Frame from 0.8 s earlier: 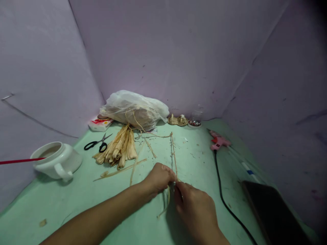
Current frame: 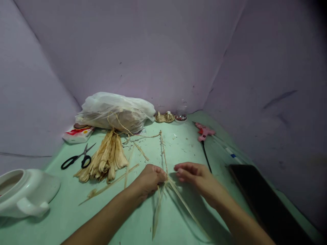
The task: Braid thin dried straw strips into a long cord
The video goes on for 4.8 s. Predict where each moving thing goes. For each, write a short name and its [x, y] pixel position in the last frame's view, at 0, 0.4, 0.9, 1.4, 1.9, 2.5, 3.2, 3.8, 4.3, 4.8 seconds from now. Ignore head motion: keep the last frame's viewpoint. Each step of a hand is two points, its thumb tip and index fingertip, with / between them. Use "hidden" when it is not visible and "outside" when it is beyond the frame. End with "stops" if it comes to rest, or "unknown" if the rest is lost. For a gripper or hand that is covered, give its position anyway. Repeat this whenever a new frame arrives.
left hand: [168, 178]/[166, 179] [167, 178]/[165, 180] [163, 180]/[164, 183] [164, 191]/[164, 195] [159, 174]/[160, 175] [157, 169]/[157, 175] [165, 183]/[167, 182] [163, 181]/[163, 183] [168, 185]/[163, 185] [159, 181]/[160, 173]
right hand: [177, 171]/[176, 170] [165, 177]/[168, 184] [168, 180]/[168, 182] [166, 179]/[166, 180] [167, 180]/[168, 183] [166, 179]/[167, 182] [164, 177]/[166, 181] stops

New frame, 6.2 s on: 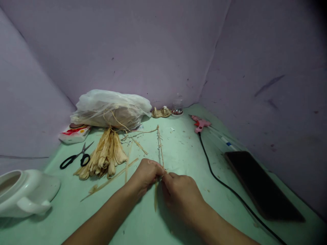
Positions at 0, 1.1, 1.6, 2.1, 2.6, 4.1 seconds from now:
left hand: [162, 174]/[163, 174] [160, 177]/[158, 184] [158, 169]/[160, 167] [163, 172]/[162, 173] [163, 174]/[162, 174] [161, 176]/[163, 179]
right hand: [166, 189]/[162, 189] [163, 169]/[164, 174] [163, 168]/[168, 175] [164, 168]/[164, 174] [170, 171]/[167, 175] [162, 171]/[164, 174]

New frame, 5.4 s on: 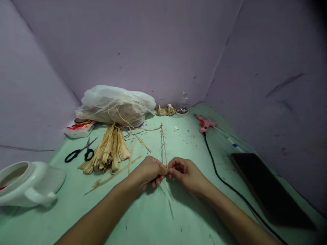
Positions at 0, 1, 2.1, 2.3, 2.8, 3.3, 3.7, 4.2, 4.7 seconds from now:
right hand: [168, 171]/[168, 171] [166, 190]/[165, 194] [164, 169]/[167, 172] [165, 169]/[167, 172] [166, 170]/[169, 173] [169, 173]/[166, 173] [173, 177]/[172, 182] [172, 173]/[175, 181] [169, 175]/[171, 177]

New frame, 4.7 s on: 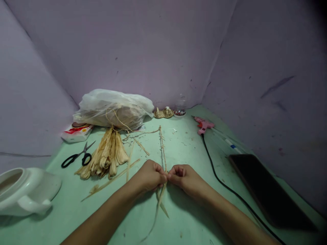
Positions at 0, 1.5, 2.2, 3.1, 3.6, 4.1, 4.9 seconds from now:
thin dried straw strip: [128, 165] [128, 165] [128, 165] [128, 165] [128, 165] [128, 172] [155, 203]
left hand: [163, 182]/[166, 182] [165, 181]/[165, 182] [164, 182]/[167, 183] [163, 181]/[164, 187] [129, 160]/[129, 163] [130, 151]/[129, 154] [153, 191]/[154, 197]
right hand: [168, 178]/[170, 180] [171, 179]/[168, 181] [169, 192]/[166, 198] [170, 180]/[171, 181] [167, 178]/[171, 181] [165, 177]/[171, 181] [167, 179]/[167, 181]

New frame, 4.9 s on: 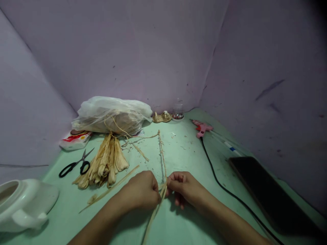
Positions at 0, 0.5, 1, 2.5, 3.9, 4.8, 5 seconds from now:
thin dried straw strip: [155, 212] [158, 225] [159, 218] [160, 225] [170, 223] stops
left hand: [153, 199]/[155, 206] [162, 197]/[161, 205] [167, 193]/[159, 192] [161, 187]/[159, 195] [163, 183]/[164, 183] [161, 182]/[162, 186] [162, 183]/[162, 187]

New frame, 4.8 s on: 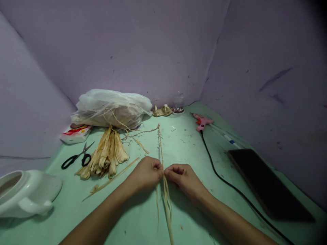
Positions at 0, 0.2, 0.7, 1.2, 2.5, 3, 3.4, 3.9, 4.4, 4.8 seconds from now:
left hand: [160, 173]/[161, 177] [161, 173]/[161, 178] [163, 176]/[163, 178] [161, 174]/[162, 177] [163, 179]/[160, 187] unknown
right hand: [165, 172]/[166, 178] [165, 173]/[169, 178] [166, 174]/[167, 178] [165, 173]/[168, 180] [166, 173]/[166, 178] [165, 174]/[168, 181] [165, 173]/[169, 183] [167, 176]/[167, 185] [170, 173]/[166, 178] [174, 176]/[172, 182]

